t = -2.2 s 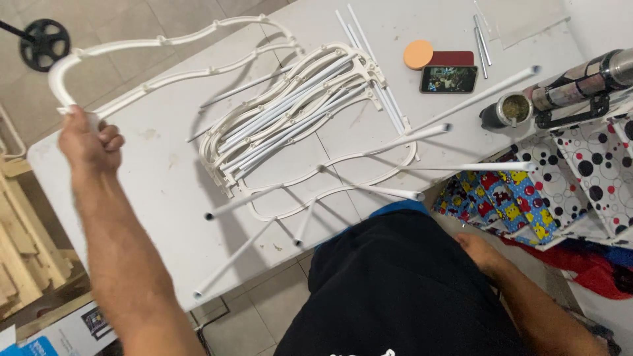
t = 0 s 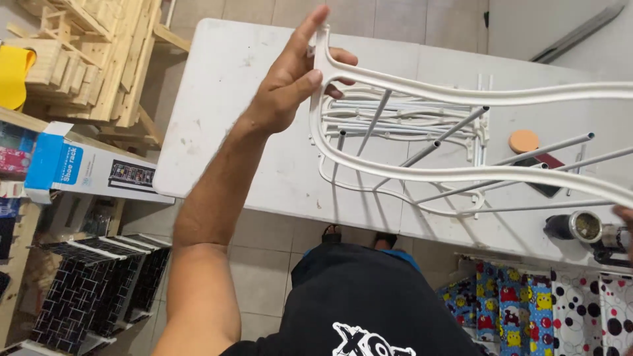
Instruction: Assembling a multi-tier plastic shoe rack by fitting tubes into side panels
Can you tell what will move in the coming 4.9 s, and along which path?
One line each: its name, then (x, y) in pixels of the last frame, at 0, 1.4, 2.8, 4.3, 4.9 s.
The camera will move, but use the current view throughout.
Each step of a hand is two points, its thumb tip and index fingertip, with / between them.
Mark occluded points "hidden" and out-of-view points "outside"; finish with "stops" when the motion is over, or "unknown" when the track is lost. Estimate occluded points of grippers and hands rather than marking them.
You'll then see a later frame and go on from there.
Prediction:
white wavy plastic side panel: (485, 136) (456, 127) (450, 125) (460, 123) (455, 120)
white side panel with fitted tubes: (420, 176) (420, 176) (420, 176) (418, 153) (416, 149)
left hand: (322, 72)/(321, 10) (330, 122)/(360, 141) (347, 123)/(362, 116) (376, 63)/(413, 83) (385, 72)/(409, 67)
right hand: (617, 206)/(605, 207) (550, 187)/(553, 180) (535, 184)/(536, 183) (520, 181)/(532, 174) (514, 174)/(526, 168)

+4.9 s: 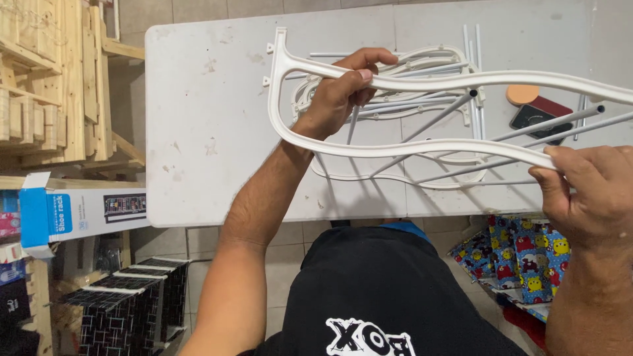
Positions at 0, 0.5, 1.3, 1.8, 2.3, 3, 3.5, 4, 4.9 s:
white wavy plastic side panel: (460, 115) (472, 123) (468, 114) (467, 113) (492, 118) (488, 116) (477, 115) (479, 112) (481, 106)
white side panel with fitted tubes: (417, 148) (429, 151) (421, 149) (422, 150) (434, 151) (439, 149) (432, 149) (434, 158) (444, 150)
left hand: (368, 75)/(395, 63) (368, 195)/(370, 190) (426, 165)/(431, 165) (426, 166)/(434, 154) (481, 102)/(483, 98) (470, 72)/(474, 93) (463, 79)/(484, 62) (493, 187)/(508, 144) (522, 170)/(520, 170)
right hand: (535, 162)/(548, 152) (534, 173)/(546, 162) (526, 167)/(540, 153) (517, 164)/(534, 155) (521, 172)/(536, 160) (512, 166)/(529, 156) (525, 171)/(559, 148) (542, 163)/(548, 154) (541, 160)/(548, 149)

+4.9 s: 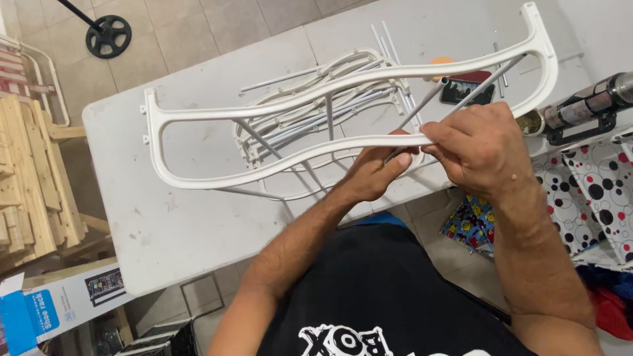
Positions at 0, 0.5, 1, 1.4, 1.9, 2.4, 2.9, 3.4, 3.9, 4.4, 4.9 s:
white wavy plastic side panel: (356, 111) (351, 121) (350, 124) (364, 121) (357, 122) (354, 122) (361, 122) (360, 117) (358, 123) (357, 123) (343, 125)
white side panel with fitted tubes: (344, 155) (344, 156) (353, 152) (365, 147) (362, 150) (359, 152) (356, 152) (345, 159) (342, 155) (345, 155) (350, 156)
left hand: (408, 156)/(416, 154) (403, 170)/(413, 168) (435, 92)/(444, 84) (441, 89)/(445, 92) (431, 91)/(444, 82) (435, 92)/(431, 102) (352, 182)/(361, 186) (324, 130)/(330, 104) (341, 112)/(344, 109) (335, 91)/(348, 97) (295, 121)/(307, 107)
right hand: (418, 143)/(423, 132) (479, 119)/(477, 104) (449, 90)/(437, 76) (456, 79)/(445, 70) (456, 83)/(444, 75) (456, 81)/(443, 73) (460, 83)/(448, 70) (463, 84)/(438, 66) (457, 86)/(442, 70) (455, 86)/(442, 72) (579, 31)/(566, 23)

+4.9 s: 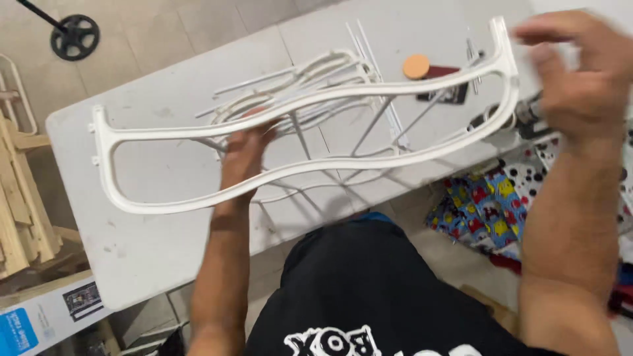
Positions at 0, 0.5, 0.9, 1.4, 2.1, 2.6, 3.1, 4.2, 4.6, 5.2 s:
white wavy plastic side panel: (312, 132) (310, 137) (333, 128) (353, 125) (348, 131) (346, 137) (325, 125) (326, 130) stops
white side panel with fitted tubes: (321, 161) (334, 162) (362, 163) (379, 166) (380, 168) (384, 164) (361, 160) (363, 166) (366, 164) (371, 159)
left hand: (262, 129)/(274, 114) (441, 175)/(435, 134) (470, 133)/(471, 125) (485, 131)/(482, 128) (471, 119)/(469, 141) (476, 131)/(468, 143) (481, 72)/(476, 38) (499, 56)/(488, 75) (500, 60)/(486, 79) (511, 50)/(501, 67)
right hand: (534, 37)/(521, 28) (486, 134)/(489, 115) (493, 118)/(492, 110) (504, 117)/(504, 111) (504, 114)/(503, 117) (542, 66)/(527, 33) (520, 55)/(499, 34) (510, 33)/(508, 29) (513, 33)/(509, 34) (492, 51)/(503, 37)

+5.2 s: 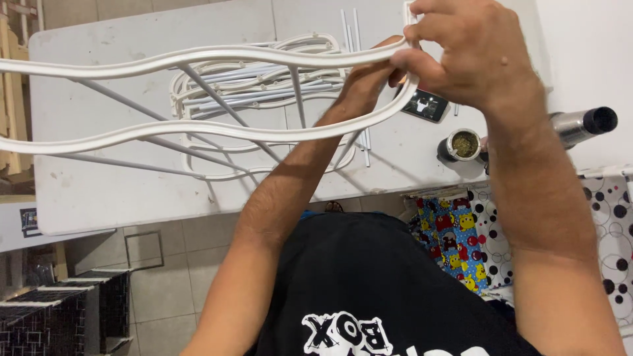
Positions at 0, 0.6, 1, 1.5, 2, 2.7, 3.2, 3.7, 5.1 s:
white wavy plastic side panel: (193, 91) (199, 81) (202, 94) (193, 86) (225, 88) (200, 17) (245, 208) (344, 220) (282, 207)
white side panel with fitted tubes: (242, 136) (248, 126) (252, 130) (235, 114) (244, 132) (183, 133) (120, 191) (212, 199) (163, 189)
left hand: (404, 53)/(400, 72) (393, 60)/(396, 69) (374, 128)/(386, 128) (373, 100)/(387, 110) (309, 188)/(311, 176) outside (96, 226)/(106, 211) outside outside/(26, 132)
right hand: (391, 52)/(409, 40) (387, 45)/(406, 47) (393, 76)/(373, 72) (336, 73)/(358, 57) (356, 75)/(359, 47) (395, 81)/(401, 85) (296, 178)/(302, 179) (360, 199)/(351, 204) (385, 218)/(371, 230)

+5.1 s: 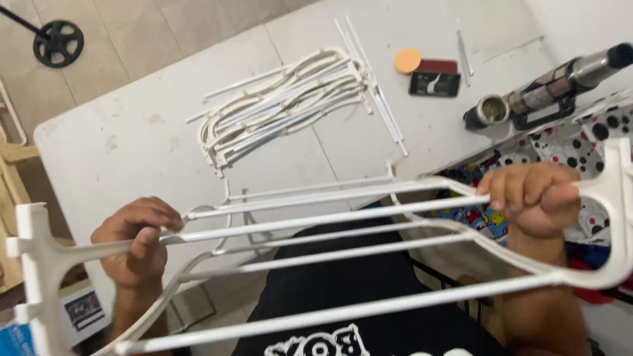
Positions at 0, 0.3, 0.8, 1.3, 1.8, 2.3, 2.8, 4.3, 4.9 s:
white wavy plastic side panel: (475, 213) (458, 202) (446, 183) (452, 193) (456, 176) (472, 167) (510, 172) (474, 156) (523, 208)
white side panel with fitted tubes: (331, 232) (321, 219) (318, 212) (325, 217) (330, 202) (322, 194) (320, 204) (300, 180) (319, 222)
left hand: (149, 236)/(163, 221) (113, 314)/(163, 275) (135, 301)/(174, 285) (143, 300)/(189, 288) (181, 268)/(209, 262) (140, 246)/(179, 245) (22, 326)/(104, 272) (183, 247)/(199, 243) (130, 254)/(189, 225)
right hand: (567, 193)/(525, 209) (533, 153)/(508, 175) (575, 208)/(517, 175) (537, 226)/(488, 224) (547, 196)/(504, 186) (525, 185)/(479, 176) (596, 189)/(536, 194) (433, 182)/(419, 171) (513, 184)/(469, 192)

